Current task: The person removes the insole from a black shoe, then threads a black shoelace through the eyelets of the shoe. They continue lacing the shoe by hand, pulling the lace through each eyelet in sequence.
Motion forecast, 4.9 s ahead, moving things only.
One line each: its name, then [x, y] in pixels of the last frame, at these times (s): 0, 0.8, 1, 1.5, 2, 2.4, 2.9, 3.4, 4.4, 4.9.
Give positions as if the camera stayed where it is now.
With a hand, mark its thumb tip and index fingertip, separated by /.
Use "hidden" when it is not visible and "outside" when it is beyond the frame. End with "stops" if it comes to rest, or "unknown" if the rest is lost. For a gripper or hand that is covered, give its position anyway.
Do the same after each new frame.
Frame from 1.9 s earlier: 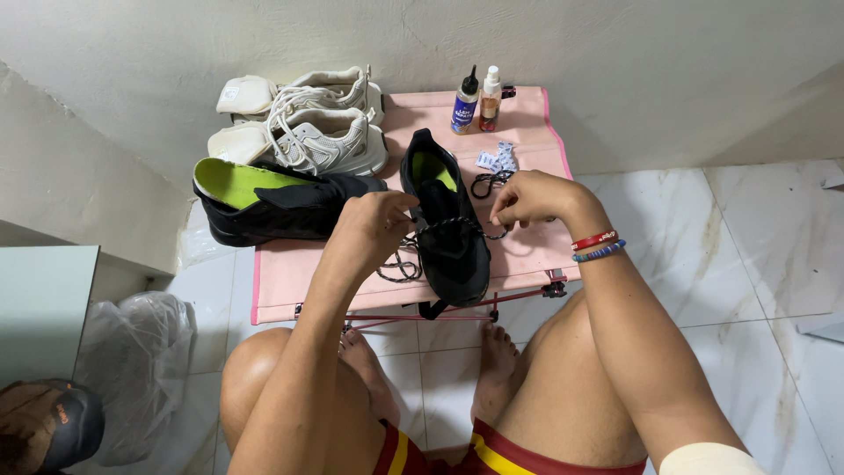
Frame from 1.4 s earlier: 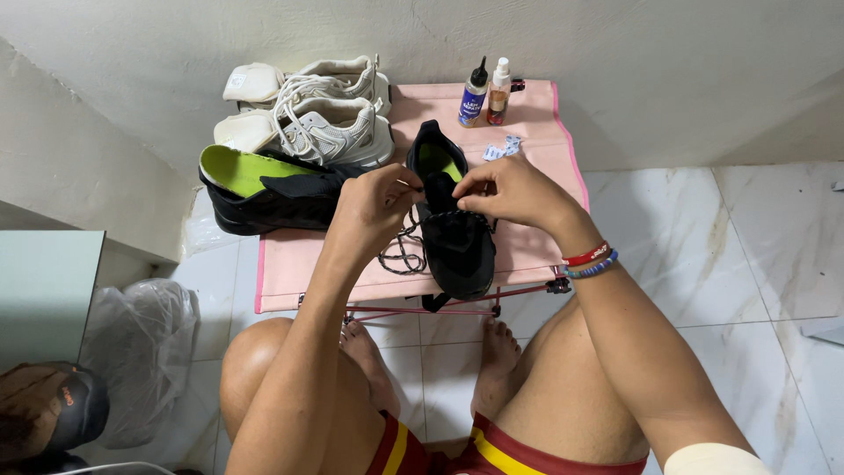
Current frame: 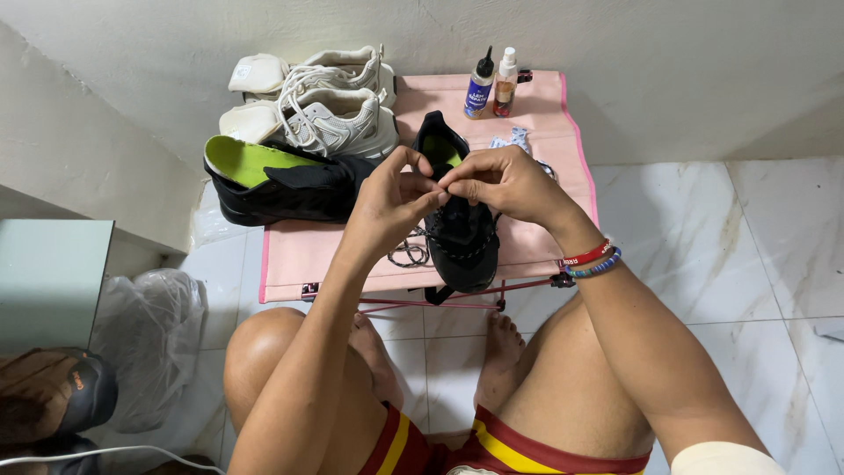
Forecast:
black speckled shoelace: [429, 224] [426, 225] [425, 227] [424, 229] [423, 245] [419, 244] [425, 253] [421, 255] [426, 248] [405, 218]
small thin metal pin: hidden hidden hidden hidden hidden hidden hidden hidden [504, 125] [505, 212]
left hand: [443, 201]/[432, 178] [444, 193]/[440, 172] [446, 198]/[441, 180] [442, 191]/[444, 184] [441, 199]/[443, 192] [434, 188]/[435, 184] [449, 202]/[445, 198] [441, 209]/[439, 205] [451, 208]/[452, 208] [466, 242]/[466, 238]
right hand: [449, 189]/[444, 183] [443, 166]/[456, 191] [443, 167]/[459, 194] [445, 180]/[444, 174] [551, 181]/[544, 172] [515, 184]/[508, 175] [545, 186]/[541, 179] [525, 179]/[538, 182] [521, 136]/[509, 113] [508, 226]/[505, 215]

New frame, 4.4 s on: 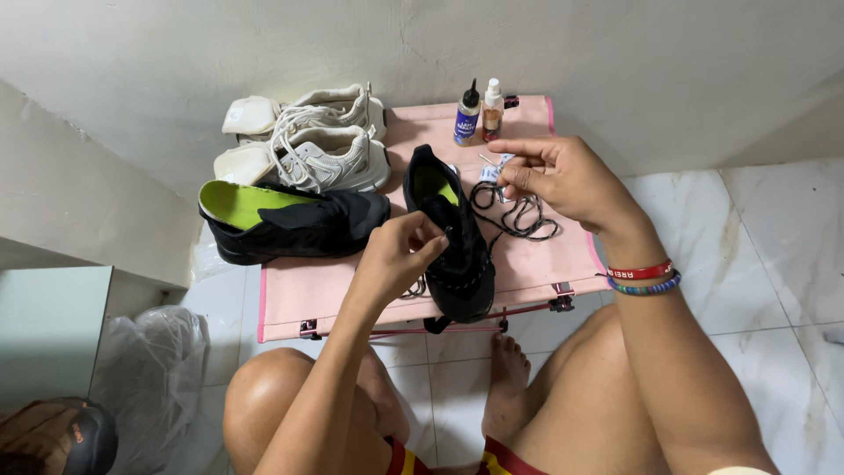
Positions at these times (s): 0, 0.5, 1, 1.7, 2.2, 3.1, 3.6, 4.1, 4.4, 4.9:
black speckled shoelace: [418, 284] [397, 253] stops
small thin metal pin: [488, 161] [496, 241] [466, 253] [450, 269] [450, 266] [440, 267] [448, 264] [447, 262] [449, 264] [454, 269]
left hand: [441, 243]/[442, 242] [459, 274]/[459, 269] [441, 276]/[441, 275] [439, 277]/[438, 279] [441, 271]/[441, 277] [426, 275]/[425, 278] [440, 274]/[440, 276] [439, 270]/[436, 259] stops
right hand: [506, 171]/[493, 148] [499, 256]/[497, 244] [475, 267]/[468, 260] [465, 280]/[458, 277] [463, 278]/[459, 276] [451, 275]/[441, 269] [459, 263]/[450, 258] [457, 262]/[447, 257] [463, 270]/[451, 263] [469, 275]/[457, 270]

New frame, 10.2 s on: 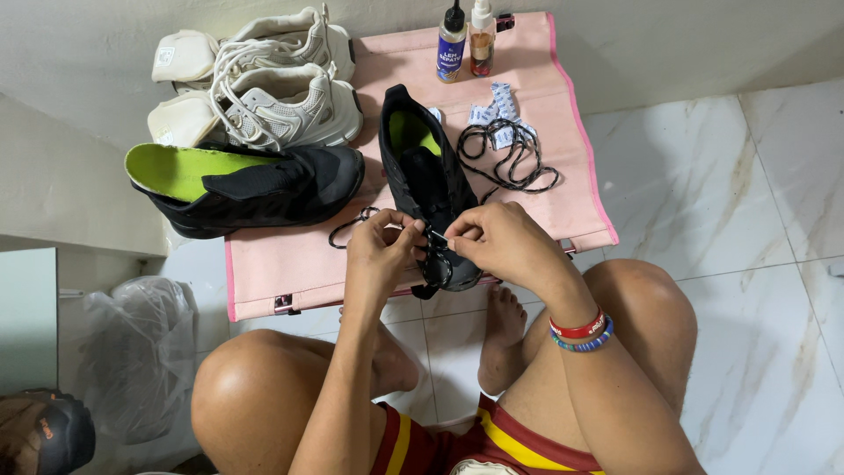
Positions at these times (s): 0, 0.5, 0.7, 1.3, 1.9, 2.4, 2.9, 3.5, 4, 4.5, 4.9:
left hand: [424, 226]/[422, 229] [421, 225]/[423, 227] [421, 226]/[422, 228] [422, 227]/[425, 229] [430, 238]/[421, 225] [425, 235]/[421, 226] [421, 233]/[422, 229] [426, 235]/[416, 225] [438, 240]/[421, 232] [429, 238]/[422, 243] [421, 233]/[420, 238]

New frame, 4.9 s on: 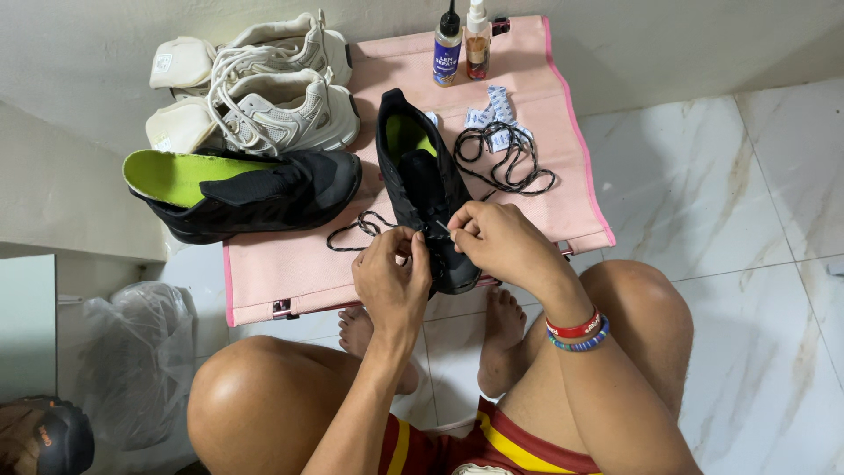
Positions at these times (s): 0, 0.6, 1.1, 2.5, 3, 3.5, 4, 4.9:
black speckled shoelace: [365, 226] [364, 225] [366, 225] [362, 221] [423, 255] [422, 260] [425, 268] [426, 268]
small thin metal pin: [443, 227] [437, 234] [433, 234] [430, 232] [429, 233] [427, 235] stops
left hand: [419, 236]/[418, 241] [418, 235]/[415, 237] [419, 233]/[418, 239] [417, 232]/[423, 219] [412, 227]/[422, 223] stops
right hand: [458, 236]/[453, 233] [454, 240]/[446, 241] [450, 239]/[444, 236] [445, 239]/[436, 234] [445, 242]/[436, 234] [440, 243]/[431, 236] stops

